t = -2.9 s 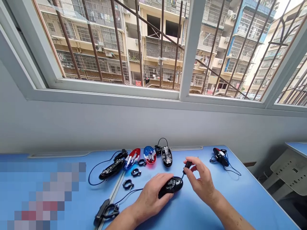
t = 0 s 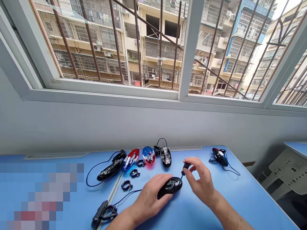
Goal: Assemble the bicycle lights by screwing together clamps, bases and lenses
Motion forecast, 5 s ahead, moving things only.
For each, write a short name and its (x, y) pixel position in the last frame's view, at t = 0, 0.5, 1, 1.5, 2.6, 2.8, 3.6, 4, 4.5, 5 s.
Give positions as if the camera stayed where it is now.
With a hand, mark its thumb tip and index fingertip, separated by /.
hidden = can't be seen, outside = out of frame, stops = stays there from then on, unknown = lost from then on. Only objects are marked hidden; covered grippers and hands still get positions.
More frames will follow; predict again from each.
left hand: (168, 194)/(174, 178) (168, 195)/(174, 178) (168, 195)/(173, 179) (168, 195)/(170, 179) (166, 193)/(167, 174) (167, 192)/(166, 174) (167, 195)/(163, 186) (168, 192)/(166, 188) (170, 198)/(174, 179) (168, 192)/(172, 175)
right hand: (188, 170)/(185, 162) (187, 170)/(185, 161) (185, 170)/(186, 160) (187, 170)/(184, 162) (186, 171)/(182, 164) (186, 172)/(182, 165) (185, 173)/(180, 166) (185, 174)/(180, 168) (184, 173)/(180, 167) (184, 171)/(184, 163)

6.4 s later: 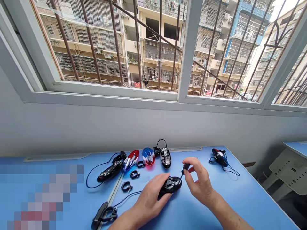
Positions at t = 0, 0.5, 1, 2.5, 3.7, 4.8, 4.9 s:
black-handled screwdriver: (185, 169) (184, 171) (184, 170) (191, 170) (201, 194) (202, 204) (202, 204)
left hand: (169, 193)/(173, 176) (169, 193)/(173, 177) (169, 194)/(173, 177) (169, 194)/(173, 177) (168, 196)/(173, 178) (168, 174)/(171, 190) (167, 173)/(170, 189)
right hand: (187, 170)/(183, 162) (187, 171)/(185, 161) (187, 169)/(187, 158) (190, 164)/(188, 155) (187, 173)/(182, 167) (183, 188)/(174, 189) (182, 188)/(174, 188)

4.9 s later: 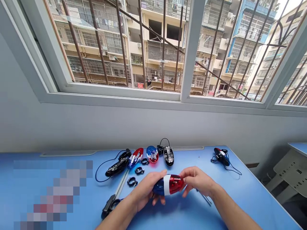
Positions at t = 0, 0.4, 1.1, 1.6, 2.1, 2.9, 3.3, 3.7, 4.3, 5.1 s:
bicycle light with black base, red-blue lens and wired switch: (168, 185) (167, 183) (164, 180) (165, 183) (171, 183) (171, 182) (173, 178) (172, 175) (173, 180) (173, 175)
left hand: (170, 170)/(172, 185) (168, 167)/(171, 180) (164, 166)/(171, 178) (166, 169)/(169, 182) (169, 192)/(175, 175) (168, 190)/(176, 179) (165, 179)/(177, 171) (163, 178)/(177, 173) (166, 186)/(173, 169) (173, 181)/(172, 176)
right hand: (185, 184)/(177, 184) (181, 182)/(178, 180) (180, 178)/(180, 178) (177, 180)/(177, 180) (185, 179)/(180, 179) (182, 182)/(179, 175) (181, 175)/(178, 172) (179, 176)/(177, 172) (177, 170)/(176, 176) (179, 178)/(177, 168)

